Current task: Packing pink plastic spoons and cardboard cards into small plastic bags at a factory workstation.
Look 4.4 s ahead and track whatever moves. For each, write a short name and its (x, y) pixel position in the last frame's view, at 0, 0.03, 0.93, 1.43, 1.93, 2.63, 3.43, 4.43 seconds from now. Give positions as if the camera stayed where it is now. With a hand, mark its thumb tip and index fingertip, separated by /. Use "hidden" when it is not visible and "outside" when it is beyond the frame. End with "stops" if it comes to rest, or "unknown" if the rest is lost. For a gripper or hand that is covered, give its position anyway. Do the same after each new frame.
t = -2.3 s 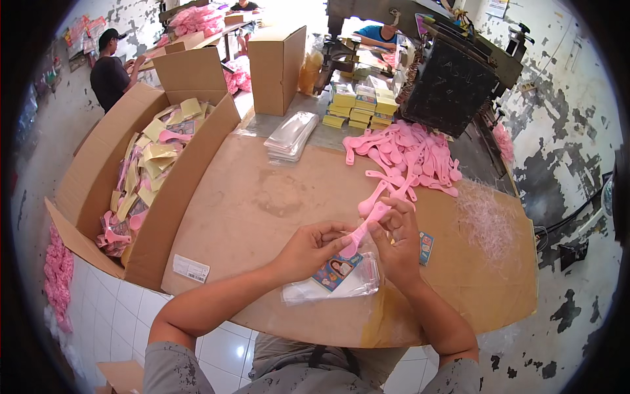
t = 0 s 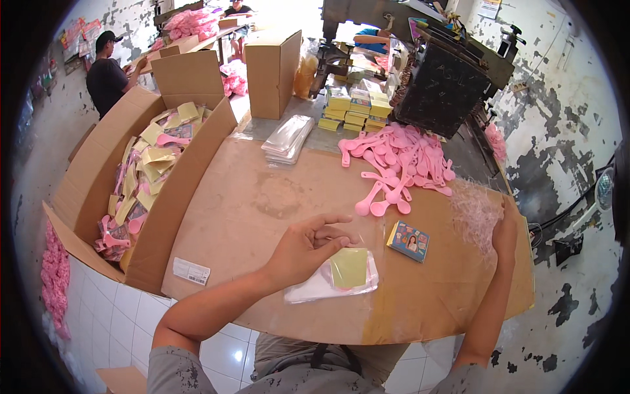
blue picture card with yellow back: (349, 267) (350, 267) (356, 256) (356, 258) (354, 249) hidden hidden hidden
small clear plastic bag: (349, 264) (350, 264) (355, 255) (356, 260) (354, 251) hidden hidden hidden
blue picture card with yellow back: (409, 241) (409, 241) (409, 241) (409, 241) (409, 241) (413, 240) (395, 231) (344, 264)
left hand: (345, 234)/(350, 215) (345, 234)/(350, 215) (343, 233)/(348, 225) (341, 238)/(349, 229) (338, 233)/(346, 220) (323, 216)/(322, 197) (345, 242)/(345, 222) (347, 242)/(352, 226)
right hand: (493, 208)/(493, 195) (494, 208)/(496, 194) (374, 234)/(368, 226) (375, 239)/(369, 232) (373, 242)/(367, 227) (419, 234)/(422, 220) (397, 233)/(393, 217) (393, 200)/(389, 190)

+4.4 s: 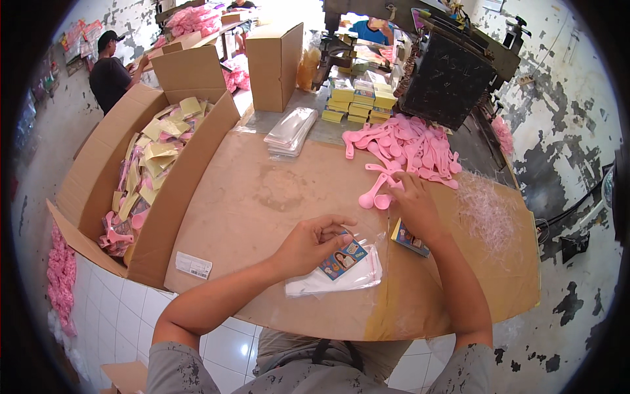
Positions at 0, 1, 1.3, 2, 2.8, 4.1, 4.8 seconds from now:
pink plastic spoon: (390, 194) (371, 245) (341, 272) hidden hidden hidden hidden
blue picture card with yellow back: (343, 259) (333, 267) (336, 278) (338, 276) (340, 273) (347, 256) (346, 257)
small clear plastic bag: (337, 263) (334, 266) (333, 276) (349, 251) (339, 268) (347, 255) (347, 256)
left hand: (349, 237)/(354, 221) (350, 245)/(353, 233) (353, 250)/(363, 240) (356, 248)/(366, 222) (347, 246)/(346, 227) (340, 228)/(344, 205) (335, 218)/(340, 212)
right hand: (396, 195)/(392, 184) (371, 239)/(363, 226) (380, 246)/(343, 222) (376, 227)/(376, 214) (356, 232)/(358, 222) (502, 217)/(500, 202) (381, 251)/(376, 225)

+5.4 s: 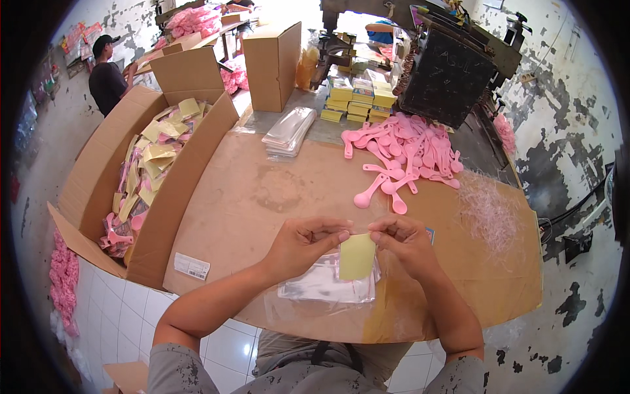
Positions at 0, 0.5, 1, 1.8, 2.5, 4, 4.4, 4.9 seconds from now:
blue picture card with yellow back: (356, 257) (357, 261) (355, 261) (209, 125) hidden hidden hidden hidden
small clear plastic bag: (356, 256) (357, 262) (355, 261) (211, 124) hidden hidden hidden hidden
pink plastic spoon: (399, 182) (399, 182) (399, 182) (399, 182) (399, 182) (399, 182) (399, 181) (377, 236)
blue picture card with yellow back: (420, 234) (420, 234) (420, 234) (420, 234) (420, 230) (338, 265) (336, 259) (332, 259)
left hand: (343, 235)/(350, 224) (340, 240)/(350, 231) (342, 241)/(350, 230) (250, 162)/(251, 146) (346, 267)/(346, 256) (346, 257)/(348, 209) (349, 245)/(352, 216) (348, 243)/(353, 219)
right hand: (374, 234)/(369, 230) (380, 237)/(371, 236) (374, 240)/(368, 230) (423, 219)/(425, 201) (425, 232)/(426, 217) (362, 253)/(361, 243) (404, 190)/(400, 179) (391, 232)/(379, 224)

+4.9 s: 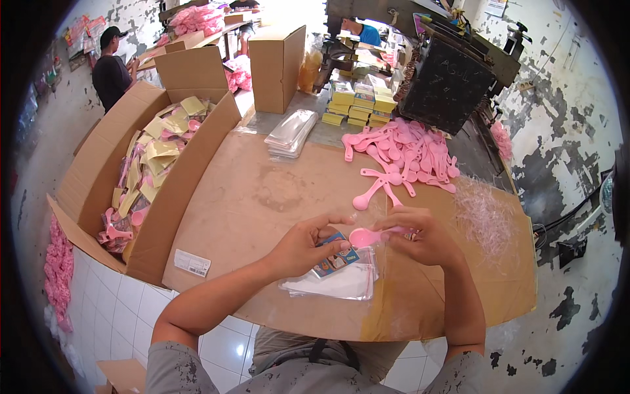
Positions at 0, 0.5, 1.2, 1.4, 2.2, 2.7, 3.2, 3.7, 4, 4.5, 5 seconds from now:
pink plastic spoon: (377, 235) (338, 270) (351, 262) (356, 259) (347, 262) (352, 247) (354, 245) (359, 243) (365, 239) (367, 241) (364, 235)
blue picture card with yellow back: (335, 256) (331, 282) (337, 282) (339, 282) (327, 282) (337, 267) (339, 267) (345, 265) (354, 263) (355, 264) (350, 260)
small clear plastic bag: (331, 261) (327, 277) (348, 254) (339, 274) (327, 277) (337, 265) (339, 265) (345, 263) (354, 261) (355, 263) (350, 258)
left hand: (347, 243)/(352, 220) (347, 253)/(360, 238) (358, 268)/(369, 228) (352, 258)/(363, 227) (344, 256)/(355, 230) (343, 235)/(351, 224) (340, 234)/(352, 226) (339, 233)/(348, 226) (339, 240)/(344, 230) (337, 242)/(343, 235) (335, 236)/(338, 226)
right hand: (389, 233)/(378, 224) (404, 216)/(358, 201) (372, 232)/(371, 220) (369, 230)/(368, 216) (443, 214)/(441, 209) (497, 218)/(501, 198) (495, 206)/(498, 196) (365, 243)/(360, 236) (373, 238)/(368, 233) (381, 243)/(371, 237) (367, 251)/(362, 235)

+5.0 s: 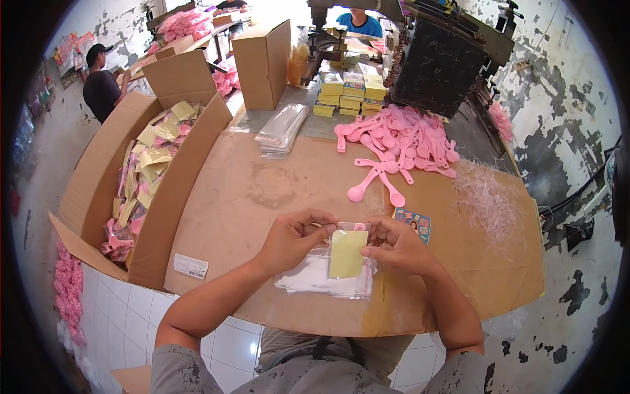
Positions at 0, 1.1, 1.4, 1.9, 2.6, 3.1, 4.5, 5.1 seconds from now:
blue picture card with yellow back: (348, 254) (168, 129) stops
small clear plastic bag: (348, 252) (168, 129) stops
blue picture card with yellow back: (414, 225) (413, 223) (409, 218) (363, 268) (362, 269) (365, 268) (359, 244) (341, 241)
small clear plastic bag: hidden (332, 265) (334, 264) (322, 257) (326, 248) (326, 259) (325, 255) (333, 257)
left hand: (331, 230)/(334, 219) (335, 251)/(338, 238) (340, 249)/(341, 236) (334, 237)/(331, 233) (331, 232)/(332, 229) (331, 232)/(330, 228) (346, 254)/(351, 223) (344, 244)/(347, 218)
right hand: (364, 244)/(359, 228) (422, 219)/(425, 210) (418, 217)/(420, 206) (371, 263)/(365, 254) (369, 262)/(363, 253) (373, 261)/(366, 252) (376, 229)/(379, 212) (370, 234)/(367, 216)

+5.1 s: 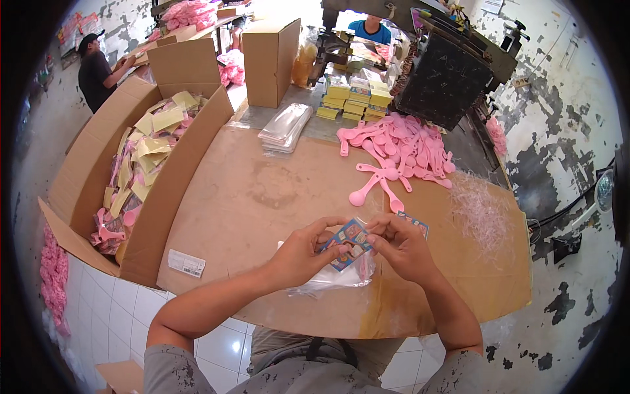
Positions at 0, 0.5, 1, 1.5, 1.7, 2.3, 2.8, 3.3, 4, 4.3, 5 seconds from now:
pink plastic spoon: (391, 194) (383, 189) (373, 209) (343, 250) (335, 263) (353, 244) (348, 253) (345, 261) (348, 250) (355, 246) (357, 243)
blue picture card with yellow back: (345, 244) (333, 258) (333, 258) (326, 276) (325, 281) (327, 285) (329, 289) (329, 284) (341, 273) (349, 270) (351, 267)
small clear plastic bag: (333, 259) (328, 265) (327, 264) (323, 274) (325, 274) (344, 247) (330, 280) (330, 279) (341, 269) (349, 265) (351, 264)
left hand: (344, 247)/(347, 221) (341, 242)/(347, 223) (340, 244)/(346, 223) (345, 242)/(351, 230) (346, 243)/(356, 233) (348, 258)/(359, 224) (341, 253)/(345, 221) (342, 249)/(349, 220) (341, 243)/(346, 232) (340, 244)/(347, 229) (334, 243)/(340, 235)
right hand: (370, 238)/(367, 220) (388, 189)/(389, 179) (376, 205)/(374, 170) (367, 222)/(369, 190) (377, 214)/(362, 206) (376, 225)/(373, 214) (350, 231)/(349, 219) (472, 215)/(470, 216) (372, 252)/(367, 225) (363, 251)/(357, 234) (372, 243)/(366, 237)

